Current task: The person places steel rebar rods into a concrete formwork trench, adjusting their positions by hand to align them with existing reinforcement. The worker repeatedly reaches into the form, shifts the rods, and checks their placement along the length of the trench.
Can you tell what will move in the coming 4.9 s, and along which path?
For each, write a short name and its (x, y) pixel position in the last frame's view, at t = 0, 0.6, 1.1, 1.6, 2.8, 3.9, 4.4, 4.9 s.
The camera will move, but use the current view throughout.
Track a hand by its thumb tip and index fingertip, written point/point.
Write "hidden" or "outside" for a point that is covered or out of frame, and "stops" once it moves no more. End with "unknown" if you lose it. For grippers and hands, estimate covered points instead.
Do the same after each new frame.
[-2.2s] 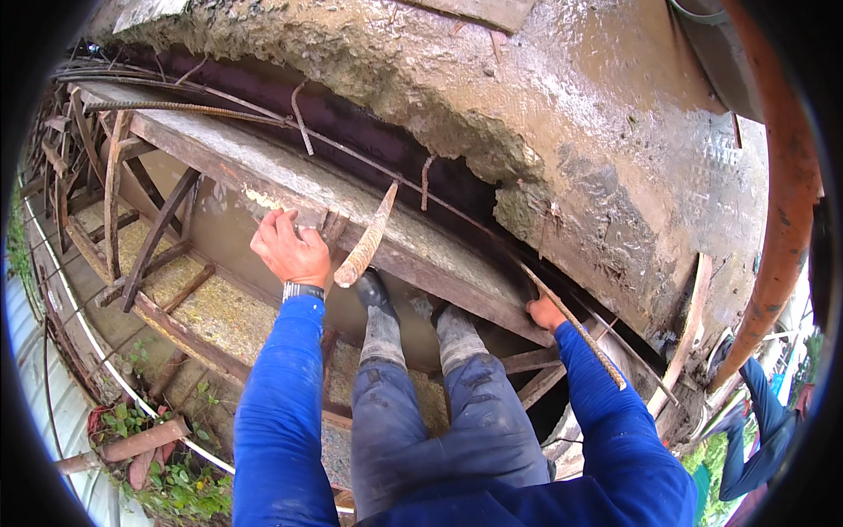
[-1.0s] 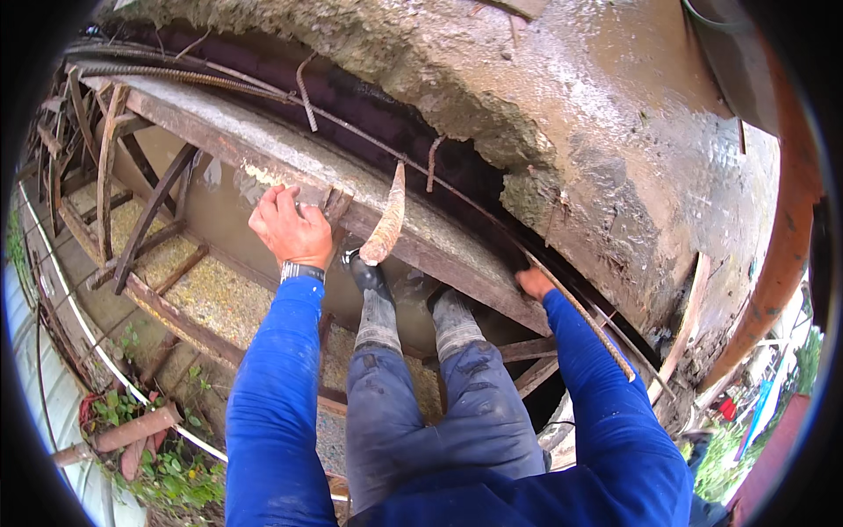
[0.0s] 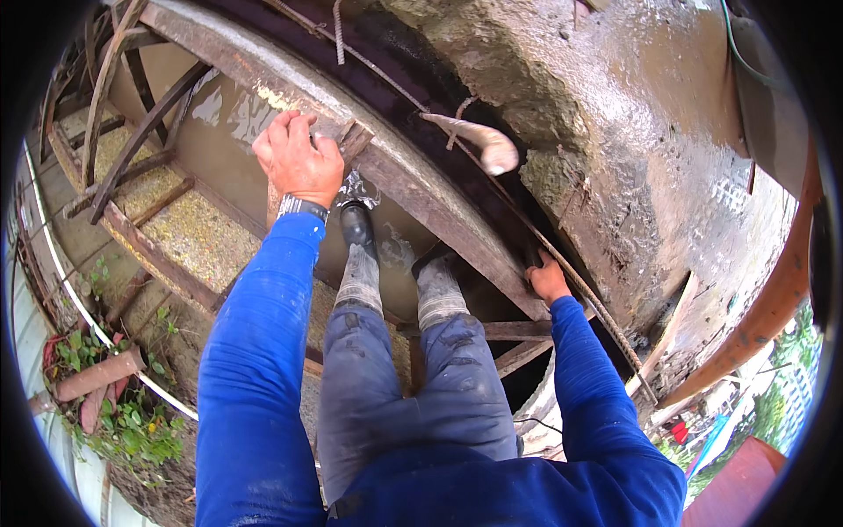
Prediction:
short dark wooden stick: (531, 254) (538, 254) (541, 264) (536, 254) hidden hidden hidden (544, 268)
right hand: (530, 273)/(543, 249) (536, 269)/(545, 257) (539, 281)/(549, 264) (533, 264)/(544, 244) (537, 269)/(549, 255) (520, 261)/(527, 248) (524, 269)/(532, 251) (538, 286)/(549, 268)

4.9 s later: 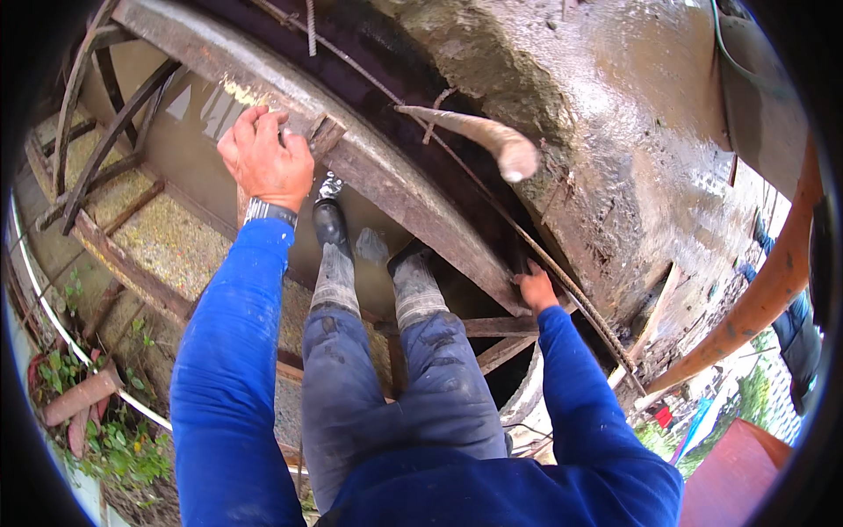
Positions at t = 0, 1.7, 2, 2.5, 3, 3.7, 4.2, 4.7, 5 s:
short dark wooden stick: (519, 261) (506, 245) (506, 241) hidden hidden hidden (516, 284) (488, 313) (462, 313)
left hand: (285, 137)/(280, 118) (283, 142)/(280, 125) (285, 136)/(281, 120) (285, 137)/(280, 121) (286, 136)/(283, 119) (283, 139)/(278, 123) (288, 163)/(284, 137) (483, 323)/(471, 319) (457, 347)/(444, 326)
right hand: (514, 279)/(524, 260) (503, 260)/(512, 233) (503, 255)/(511, 236) (493, 246)/(502, 232) (499, 250)/(506, 235) (507, 266)/(517, 247) (513, 336)/(526, 303) (486, 367)/(492, 332) (508, 391)/(509, 374)

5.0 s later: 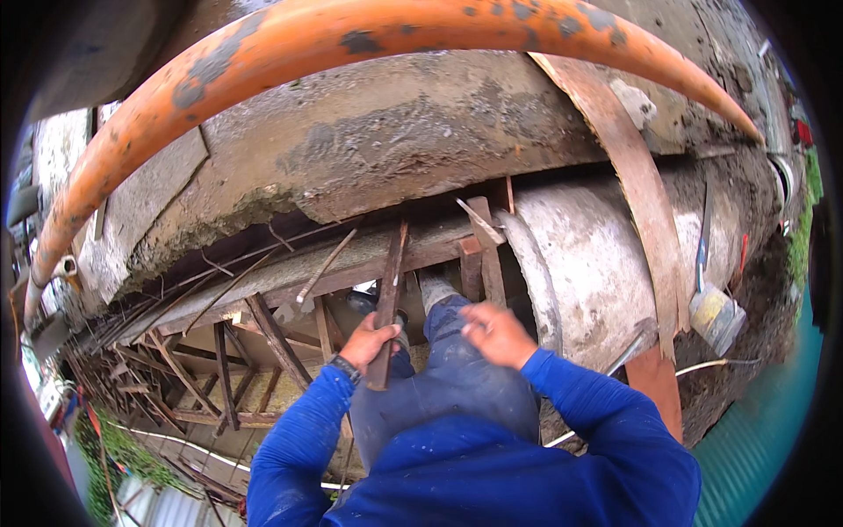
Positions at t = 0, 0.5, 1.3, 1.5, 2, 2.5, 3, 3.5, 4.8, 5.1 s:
short dark wooden stick: (389, 303) (329, 313) (311, 270) (331, 245) (351, 226) (343, 226) (348, 226) (348, 229) (338, 230) (337, 256)
left hand: (399, 327)/(394, 318) (310, 363)/(300, 331) (294, 299)/(290, 273) (314, 267)/(311, 246) (339, 242)/(332, 228) (340, 237)/(338, 225) (341, 225)/(345, 228) (342, 224)/(347, 231) (311, 256)/(316, 233) (300, 293)/(305, 264)
right hand: (471, 328)/(468, 312) (551, 283)/(568, 264) stops

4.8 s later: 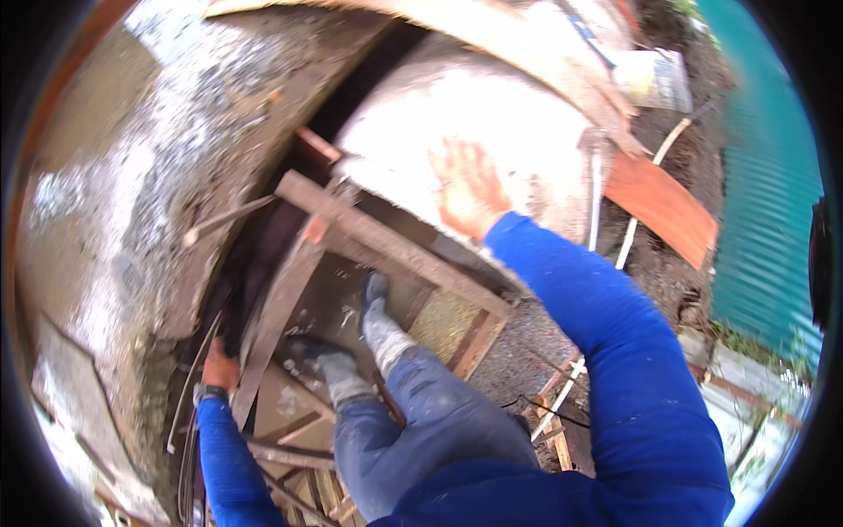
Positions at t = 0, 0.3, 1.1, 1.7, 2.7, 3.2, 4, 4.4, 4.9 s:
short dark wooden stick: (233, 316) (238, 345) (201, 377) hidden hidden hidden hidden hidden hidden
left hand: (231, 358)/(220, 334) (238, 404)/(222, 375) (204, 424)/(188, 400) (209, 346)/(203, 327) (195, 370)/(189, 346) (206, 347)/(203, 330) (209, 345)/(207, 318) (204, 351)/(200, 343) (210, 349)/(202, 335)

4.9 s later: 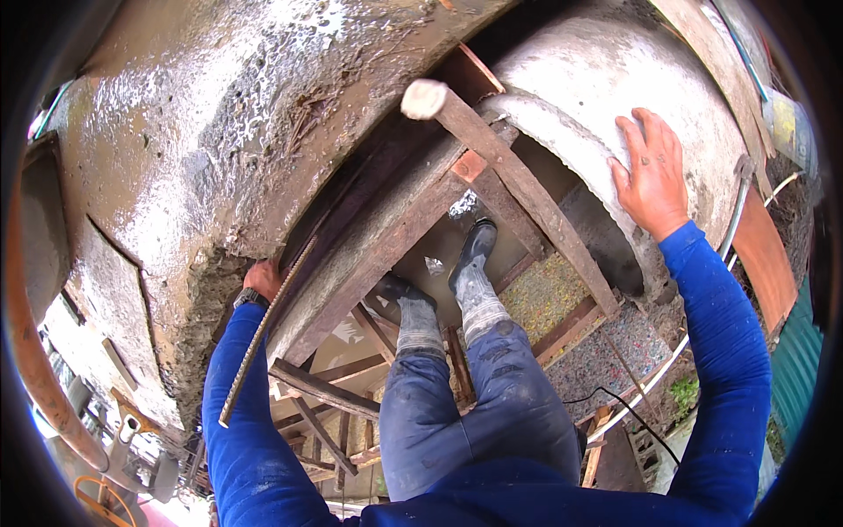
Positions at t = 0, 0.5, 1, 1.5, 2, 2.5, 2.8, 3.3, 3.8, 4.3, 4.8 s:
short dark wooden stick: hidden hidden hidden hidden hidden hidden hidden (285, 279) (268, 341) (331, 283) (373, 194)
left hand: (286, 271)/(279, 254) (293, 255)/(304, 222) (272, 280)/(277, 248) (288, 265)/(297, 224) (268, 277)/(276, 253) (282, 264)/(283, 235) (282, 267)/(281, 259) (265, 322)/(262, 296) (263, 407)/(251, 368) (337, 330)/(318, 299) (381, 231)/(361, 211)

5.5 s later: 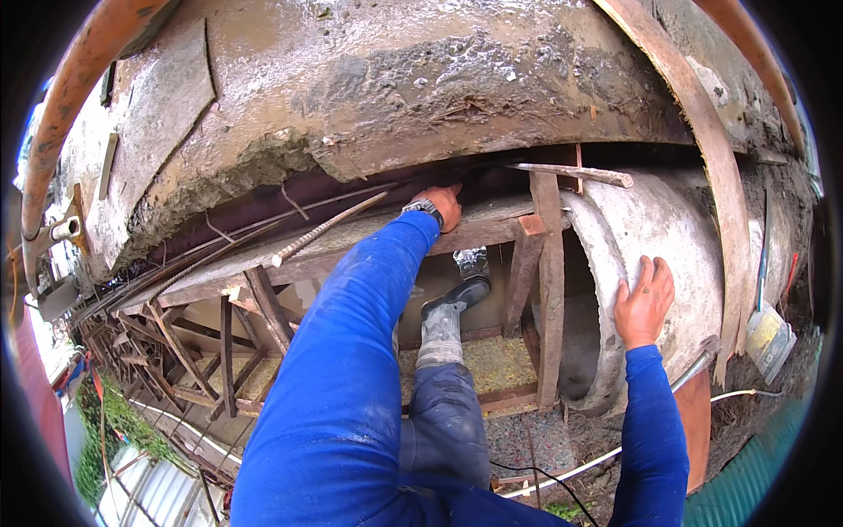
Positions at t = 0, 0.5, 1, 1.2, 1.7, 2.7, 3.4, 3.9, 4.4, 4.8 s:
short dark wooden stick: (469, 182) hidden hidden hidden (446, 184) (342, 251) (307, 263) (327, 273) (300, 247) (296, 242)
left hand: (459, 206)/(456, 185) (429, 202)/(428, 192) (450, 206)/(447, 184) (424, 206)/(422, 184) (433, 208)/(430, 188) (321, 299)/(321, 266) (308, 334)/(301, 297) (303, 341)/(292, 312) (222, 301)/(222, 304) (217, 276)/(221, 297)
right hand: (627, 284)/(648, 257) (626, 283)/(647, 256) (628, 283)/(648, 256) (624, 283)/(645, 256) (626, 283)/(647, 256) (629, 286)/(651, 258) (331, 291)/(339, 293) (339, 282)/(341, 282) (304, 266)/(314, 244) (296, 257)/(308, 242)

